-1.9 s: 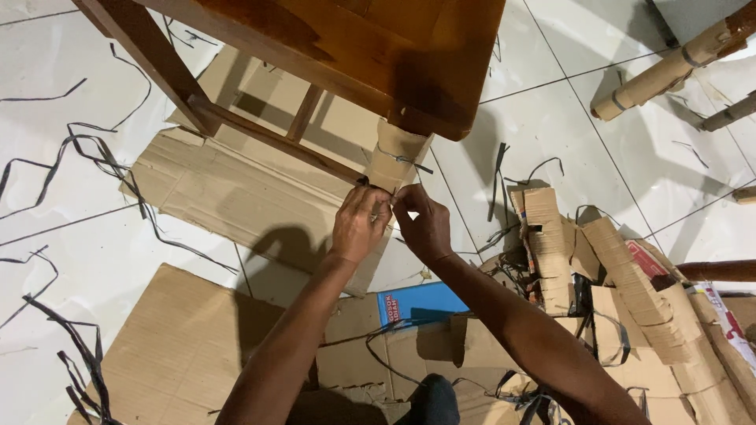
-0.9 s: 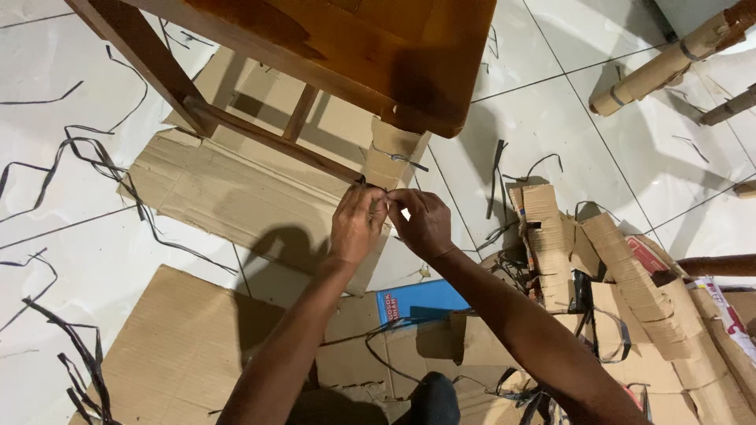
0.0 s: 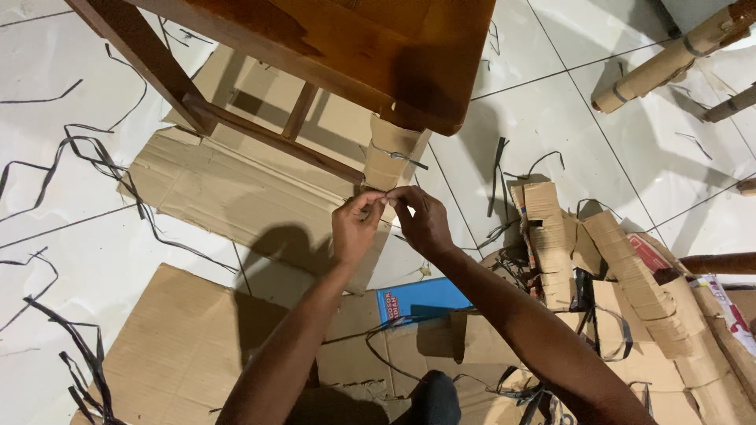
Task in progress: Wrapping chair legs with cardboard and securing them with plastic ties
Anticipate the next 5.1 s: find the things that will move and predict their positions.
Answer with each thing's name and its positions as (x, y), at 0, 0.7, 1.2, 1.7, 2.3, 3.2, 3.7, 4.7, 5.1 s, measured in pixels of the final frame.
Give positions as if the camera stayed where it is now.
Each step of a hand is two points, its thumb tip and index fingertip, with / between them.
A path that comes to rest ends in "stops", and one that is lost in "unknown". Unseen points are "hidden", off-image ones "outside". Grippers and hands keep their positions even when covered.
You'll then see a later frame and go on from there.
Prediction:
short black plastic tie: hidden hidden hidden hidden hidden hidden (483, 257) (433, 237) (406, 233)
left hand: (383, 200)/(385, 197) (384, 201)/(385, 198) (383, 198)/(383, 195) (382, 198)/(387, 197) (396, 202)/(390, 202) (426, 248)/(424, 246) (422, 266)/(424, 262) (389, 239)/(393, 246) (395, 238)/(399, 248)
right hand: (393, 199)/(389, 196) (402, 202)/(399, 202) (403, 206)/(403, 208) (399, 214)/(398, 215) (420, 246)/(422, 246) (488, 260)/(486, 257) (489, 273)/(491, 270) (471, 231)/(465, 220) (413, 235)/(414, 236)

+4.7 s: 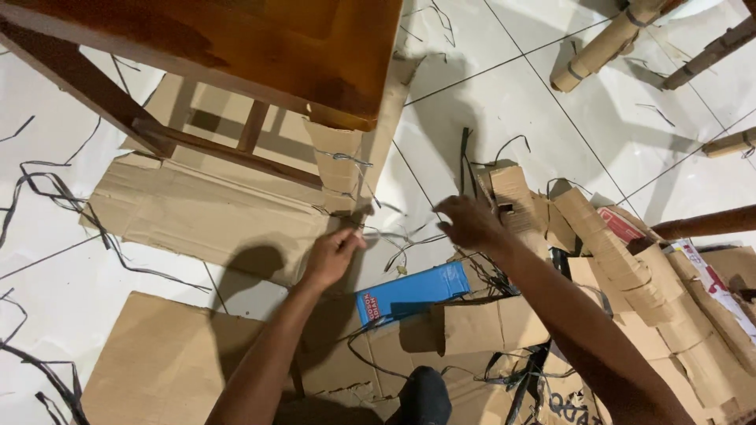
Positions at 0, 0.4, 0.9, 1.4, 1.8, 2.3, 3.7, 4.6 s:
short black plastic tie: (402, 234) (370, 232) (335, 179) (400, 284) (351, 301) hidden hidden hidden
long black plastic tie: (142, 270) (142, 270) (142, 270) (142, 270) (142, 270) (128, 278) (349, 234) (364, 211)
left hand: (356, 241)/(362, 247) (355, 239)/(362, 248) (294, 186)/(300, 195) (239, 277)/(233, 279) (164, 312)/(166, 284) (193, 305)/(176, 281) (346, 241)/(345, 245) (307, 216)/(307, 211)
right hand: (439, 223)/(433, 213) (381, 233)/(382, 235) (363, 165)/(363, 167) (408, 279)/(416, 281) (362, 297)/(366, 291) (324, 322)/(325, 306) (347, 256)/(348, 234) (413, 197)/(416, 202)

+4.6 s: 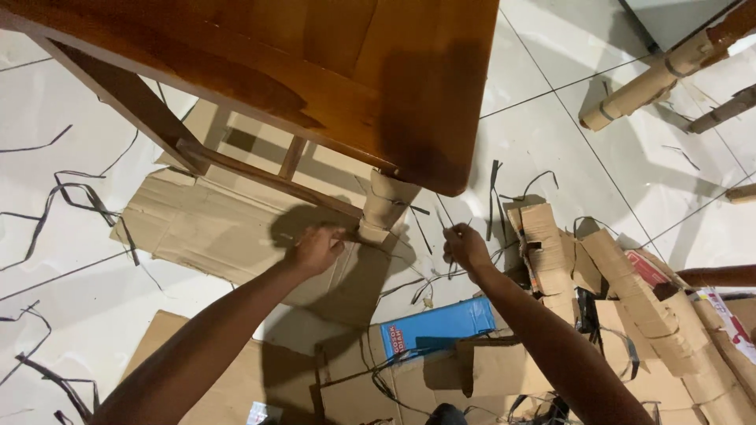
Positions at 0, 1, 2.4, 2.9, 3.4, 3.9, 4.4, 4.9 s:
long black plastic tie: (396, 240) (373, 242) (374, 256) (370, 256) (376, 253) stops
left hand: (341, 243)/(340, 237) (347, 240)/(341, 252) (373, 267)/(376, 265) (356, 268)/(354, 263) (372, 252)/(370, 256) (372, 252)/(367, 256) (373, 245)/(375, 241) (368, 255)/(375, 248)
right hand: (444, 229)/(446, 233) (403, 222)/(400, 231) (378, 251)/(376, 244) (382, 254)/(380, 252) (392, 268)/(376, 256) (382, 256)/(383, 255) (386, 249)/(387, 254) (384, 250)/(381, 252)

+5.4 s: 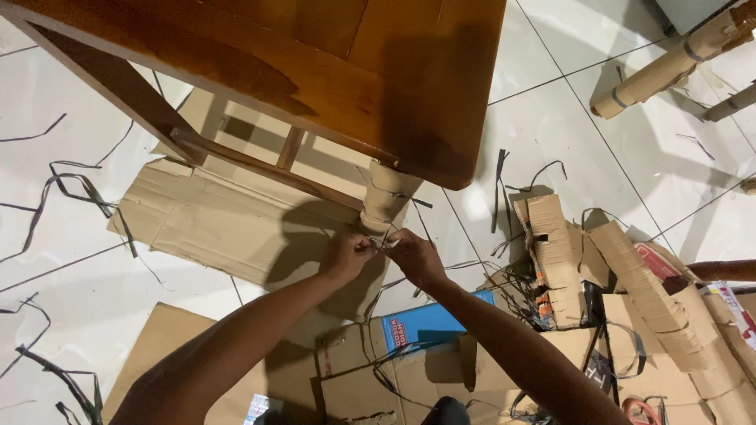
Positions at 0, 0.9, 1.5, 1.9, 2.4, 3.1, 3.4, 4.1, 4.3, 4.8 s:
left hand: (373, 253)/(371, 252) (374, 241)/(371, 254) (368, 255)/(367, 255) (377, 248)/(379, 251) (372, 236)/(370, 242) (381, 236)/(372, 247) (379, 241)/(378, 245) (380, 238)/(378, 242) (380, 243)/(375, 246) (376, 246)/(382, 242)
right hand: (388, 252)/(387, 252) (399, 230)/(396, 232) (406, 240)/(400, 237) (391, 247)/(382, 238) (383, 238)/(385, 238) (386, 242)/(387, 239) stops

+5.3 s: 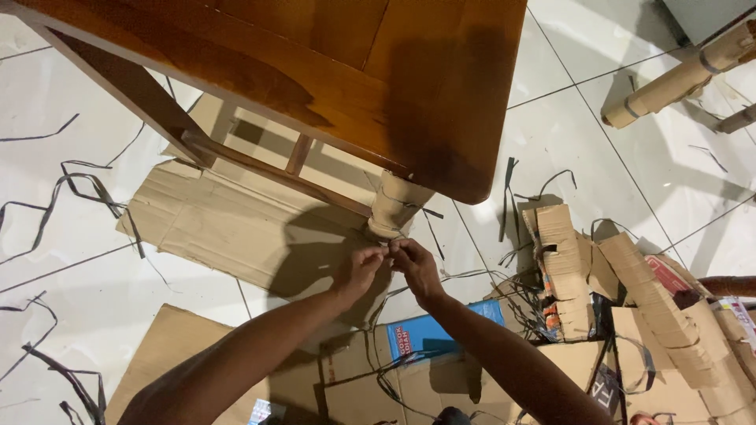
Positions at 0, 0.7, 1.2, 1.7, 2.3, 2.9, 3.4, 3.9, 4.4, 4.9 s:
wooden chair: (345, 89) (345, 89) (345, 89) (345, 89) (345, 89) (345, 89) (345, 89) (345, 89) (318, 65) (347, 58)
long black plastic tie: (390, 247) (388, 242) (389, 244) (390, 242) (390, 243) (388, 244) (387, 247) (379, 240) (426, 202) (426, 202)
left hand: (384, 256)/(388, 250) (384, 248)/(381, 247) (377, 248)/(371, 246) (377, 250)/(374, 250) (375, 245)/(369, 249) (370, 242)/(366, 246) (376, 243)/(368, 248) (354, 228)/(347, 237) (294, 208)/(286, 185) (300, 190)/(281, 169)
right hand: (389, 246)/(389, 248) (390, 247)/(391, 250) (409, 247)/(409, 251) (420, 245)/(422, 250) (419, 261)/(411, 253) (412, 262)/(407, 263) (408, 265)/(405, 269) (421, 269)/(419, 257) (358, 216)/(409, 192) (383, 214)/(409, 207)

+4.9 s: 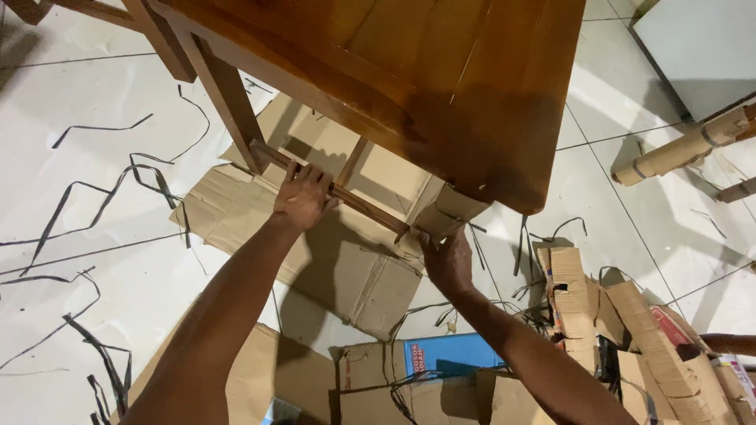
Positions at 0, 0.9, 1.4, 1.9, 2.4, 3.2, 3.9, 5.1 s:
wooden chair: (402, 94) (385, 84) (364, 99) stops
long creased cardboard strip: (653, 346) (653, 346) (653, 346) (653, 346) (653, 346) (653, 346) (653, 346) (571, 299)
left hand: (342, 201)/(328, 181) (369, 195)/(358, 177) (373, 221)/(361, 203) (406, 279)/(410, 273) (487, 345)/(472, 342) (478, 343)/(473, 344) (486, 350)/(482, 348) (536, 331)/(555, 319)
right hand: (420, 228)/(443, 225) (471, 198)/(487, 198) (475, 227)/(481, 215) (497, 363)/(494, 365) (504, 402)/(506, 376) (551, 392)/(547, 377) (553, 365)/(565, 344) (602, 365)/(630, 348)

